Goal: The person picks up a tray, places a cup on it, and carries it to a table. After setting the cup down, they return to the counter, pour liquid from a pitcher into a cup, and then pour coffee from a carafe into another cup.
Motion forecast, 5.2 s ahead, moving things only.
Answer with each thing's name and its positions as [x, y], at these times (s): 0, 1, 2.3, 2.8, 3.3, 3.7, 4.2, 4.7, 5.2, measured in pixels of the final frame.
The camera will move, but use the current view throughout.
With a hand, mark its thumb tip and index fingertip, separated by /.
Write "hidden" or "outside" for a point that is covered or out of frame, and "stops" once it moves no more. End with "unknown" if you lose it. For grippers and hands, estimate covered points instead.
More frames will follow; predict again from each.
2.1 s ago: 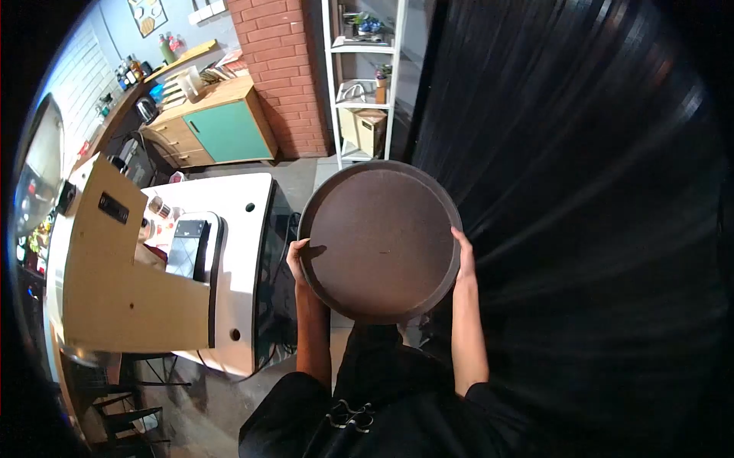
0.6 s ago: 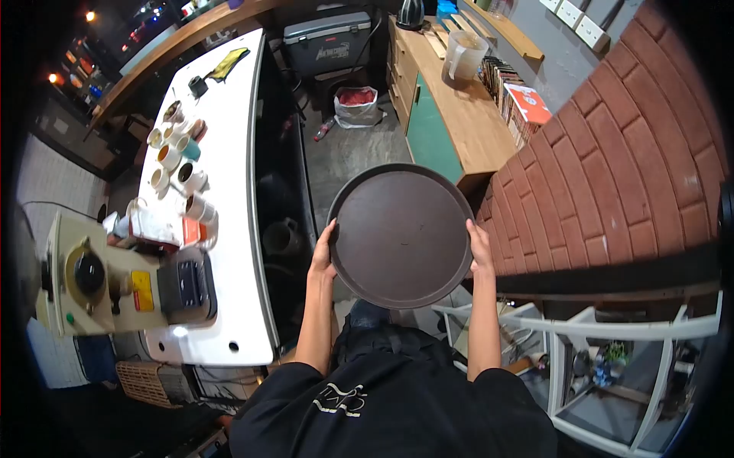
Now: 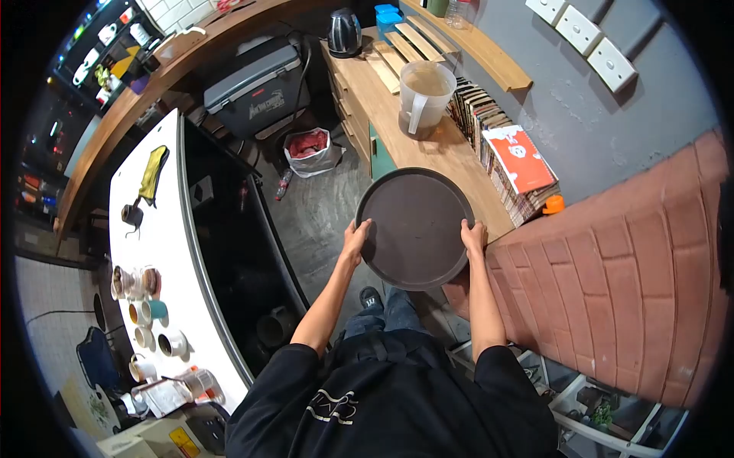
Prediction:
round dark brown tray: [414, 228] [441, 181] hidden hidden hidden hidden hidden hidden hidden
left hand: [369, 220]/[368, 217] [367, 180]/[372, 191] [137, 275]/[126, 302] [130, 273]/[118, 301] [134, 276]/[120, 297] [137, 277]/[125, 293] unknown
right hand: [464, 220]/[473, 223] [379, 160]/[381, 162] [113, 258]/[111, 256] [106, 264]/[106, 268] [107, 264]/[111, 266] stops

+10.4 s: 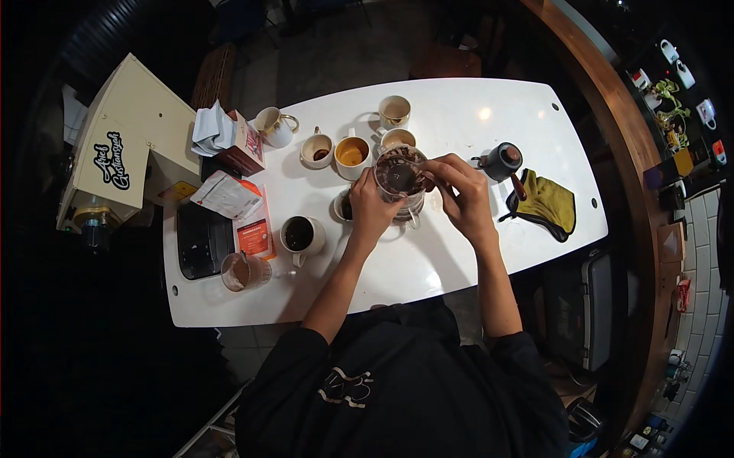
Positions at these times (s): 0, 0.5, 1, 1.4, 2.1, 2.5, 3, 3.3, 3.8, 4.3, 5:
metal spoon: [417, 168] [415, 169] [424, 163] [424, 171] [428, 174] [424, 182] [411, 187] [412, 184] [424, 183] [429, 180] [434, 173]
right hand: [435, 178]/[424, 164] [428, 176]/[423, 167] [445, 178]/[437, 164] [437, 181]/[434, 171] [440, 184]/[439, 177] [439, 191]/[433, 182] [419, 195]/[416, 185] [416, 196]/[417, 188] [440, 191]/[438, 182] [448, 187]/[449, 179] [454, 171]/[457, 167]

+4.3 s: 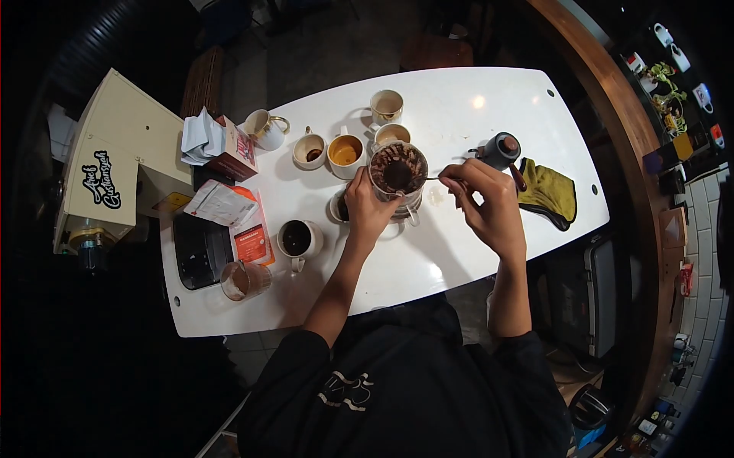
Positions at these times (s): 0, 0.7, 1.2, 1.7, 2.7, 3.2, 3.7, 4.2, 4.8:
metal spoon: [427, 179] [431, 171] [429, 164] [431, 163] [435, 174] stops
cream ceramic mug: [391, 135] [391, 135] [391, 135] [391, 135] [391, 135] [391, 135] [397, 135] [422, 143] [419, 150]
right hand: [447, 185]/[447, 177] [452, 169]/[455, 164] [447, 169]/[442, 161] [448, 165]/[444, 158] [449, 193]/[444, 163] [413, 151]/[415, 127] [395, 159]/[394, 123] [422, 166]/[421, 133] [384, 126]/[379, 89]

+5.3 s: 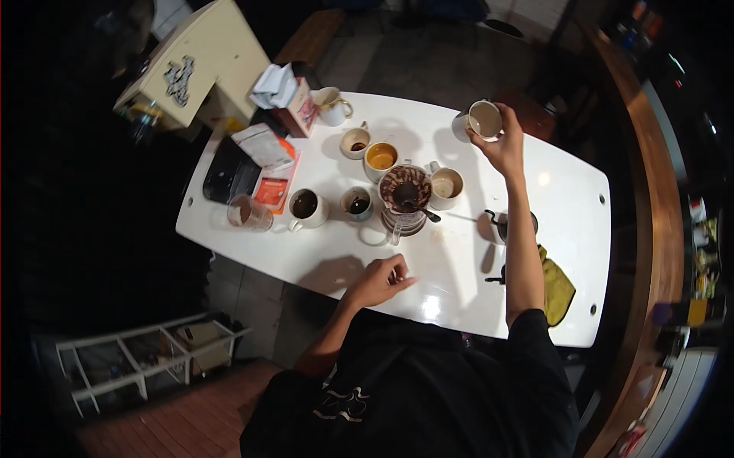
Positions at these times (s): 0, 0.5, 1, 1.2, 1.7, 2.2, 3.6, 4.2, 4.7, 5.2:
white mug with gold handle: [481, 121] [509, 327] outside outside outside outside outside stops
left hand: [415, 279]/[400, 275] [452, 338]/[476, 298] outside outside outside outside outside stops
right hand: [469, 131]/[491, 105] [486, 331]/[537, 323] outside outside outside outside outside stops

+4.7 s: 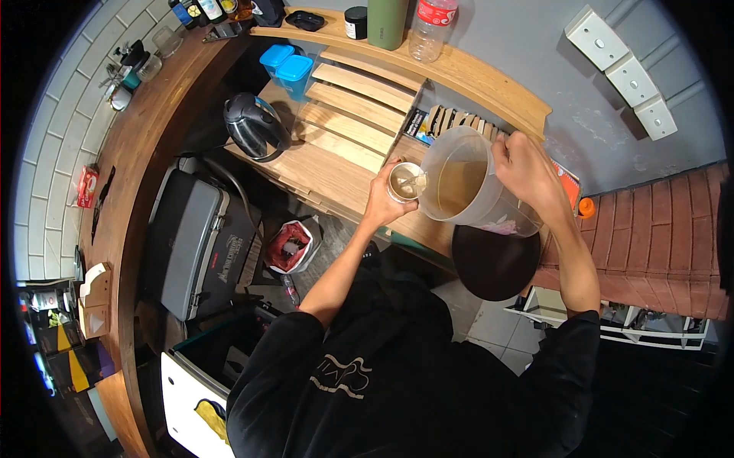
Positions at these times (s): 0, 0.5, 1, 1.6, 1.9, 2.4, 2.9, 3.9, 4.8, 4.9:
white mug with gold handle: [406, 182] [406, 183] [405, 183] [405, 182] [406, 183] [407, 183] [402, 181] [371, 199] [272, 425] [275, 443]
translucent plastic pitcher: [476, 182] [480, 181] [482, 181] [476, 187] [477, 186] [478, 185] [469, 182] [448, 168] [429, 277] [429, 277]
left hand: [417, 202]/[402, 163] [417, 203]/[403, 164] [418, 203]/[406, 168] [416, 203]/[407, 167] [417, 203]/[409, 170] [420, 202]/[411, 170] [418, 198]/[407, 167] [394, 205]/[372, 184] [287, 419]/[259, 420] [286, 435]/[263, 440]
right hand: [499, 142]/[511, 160] [504, 140]/[515, 157] [506, 142]/[519, 159] [504, 149]/[514, 165] [503, 150]/[514, 165] [501, 144]/[512, 163] [506, 150]/[516, 169] [491, 176]/[484, 178] [250, 298]/[248, 298] [233, 366]/[233, 366]

